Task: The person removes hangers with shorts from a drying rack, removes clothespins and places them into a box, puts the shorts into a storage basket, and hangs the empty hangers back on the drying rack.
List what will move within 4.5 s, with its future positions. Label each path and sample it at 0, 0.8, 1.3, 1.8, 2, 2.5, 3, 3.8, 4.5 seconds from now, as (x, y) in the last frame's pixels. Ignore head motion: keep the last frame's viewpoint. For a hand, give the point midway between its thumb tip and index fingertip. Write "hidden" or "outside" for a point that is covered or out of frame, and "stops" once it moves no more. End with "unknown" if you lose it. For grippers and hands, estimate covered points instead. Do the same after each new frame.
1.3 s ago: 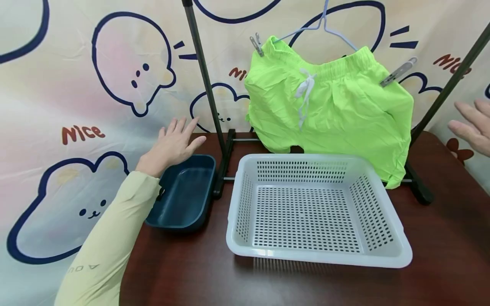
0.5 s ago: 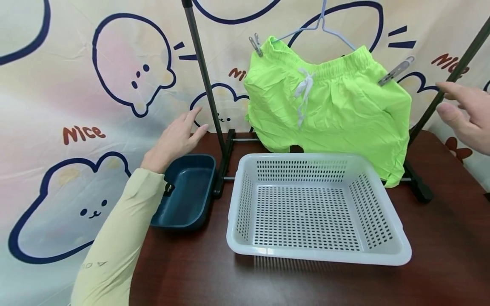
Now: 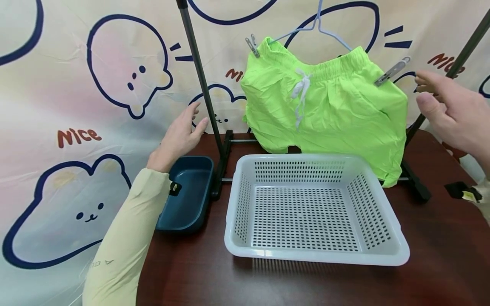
neon green shorts: (324, 105) (324, 105) (324, 105) (322, 105) (322, 105) (323, 104) (328, 102) (330, 97) (332, 87)
light blue wire hanger: (318, 25) (318, 25) (318, 25) (316, 24) (316, 24) (314, 24) (311, 23) (307, 17) (313, 1)
gray clothespin: (253, 46) (253, 46) (253, 46) (251, 45) (250, 46) (246, 52) (243, 60) (241, 59) (241, 40)
gray clothespin: (392, 71) (392, 71) (392, 71) (389, 71) (390, 68) (395, 61) (403, 49) (406, 37) (417, 23)
left hand: (199, 110) (201, 98) (204, 92) stops
right hand: (411, 81) (388, 88) (384, 91) (383, 86) (384, 83) (391, 76) (401, 66) (402, 55) (405, 44)

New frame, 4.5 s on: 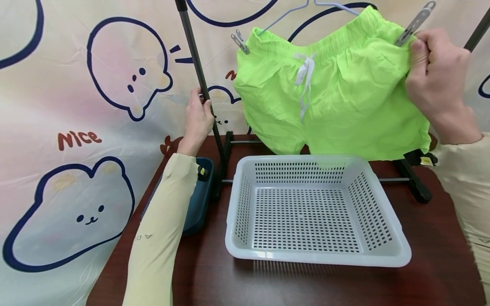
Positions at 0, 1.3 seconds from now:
neon green shorts: (332, 88) (324, 99)
gray clothespin: (240, 42) (230, 52)
gray clothespin: (416, 24) (415, 43)
right hand: (404, 45) (411, 58)

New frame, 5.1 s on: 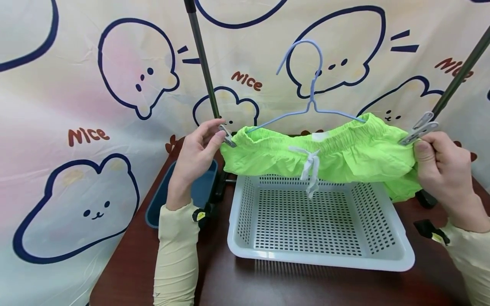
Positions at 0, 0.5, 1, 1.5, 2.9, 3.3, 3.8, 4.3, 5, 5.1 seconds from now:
gray clothespin: (227, 137) (227, 141) (230, 143) (227, 144) (216, 144) (212, 144) (199, 140) (198, 143) (195, 147) (195, 149)
left hand: (219, 129) (219, 136) (221, 140) (218, 142) (204, 140) (204, 142) (190, 139) (190, 144) (187, 149) (187, 149)

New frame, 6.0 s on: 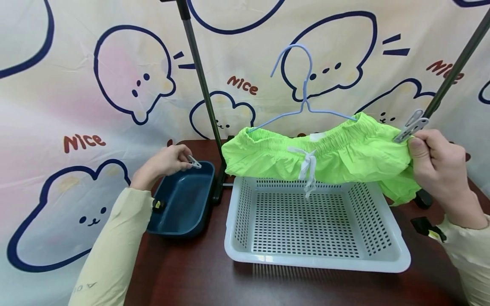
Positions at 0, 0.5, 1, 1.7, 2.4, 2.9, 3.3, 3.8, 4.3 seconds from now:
gray clothespin: (194, 162) (197, 171) (198, 174) (198, 182) stops
left hand: (186, 162) (189, 169) (190, 174) (189, 182) (188, 180) (189, 173) (191, 169) (189, 160) (195, 149)

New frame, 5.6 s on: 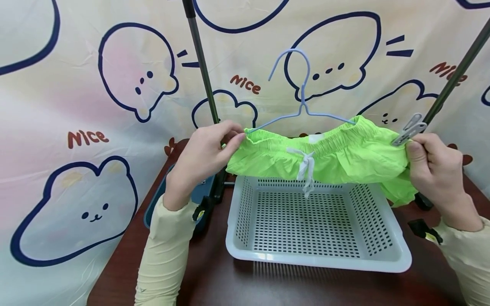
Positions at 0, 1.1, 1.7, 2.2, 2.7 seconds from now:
neon green shorts: (316, 161) (323, 164) (328, 170) stops
light blue wire hanger: (303, 105) (301, 97) (298, 102) (294, 114) (294, 116)
gray clothespin: (410, 130) (406, 132) (403, 133) (399, 135) (399, 136)
left hand: (240, 138) (311, 130) (357, 129) (383, 126) (394, 126)
right hand: (405, 143) (401, 143) (398, 145) (397, 148) (395, 147)

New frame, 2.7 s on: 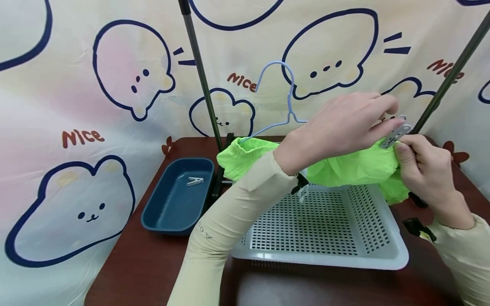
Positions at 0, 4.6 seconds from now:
gray clothespin: (396, 134) (391, 123)

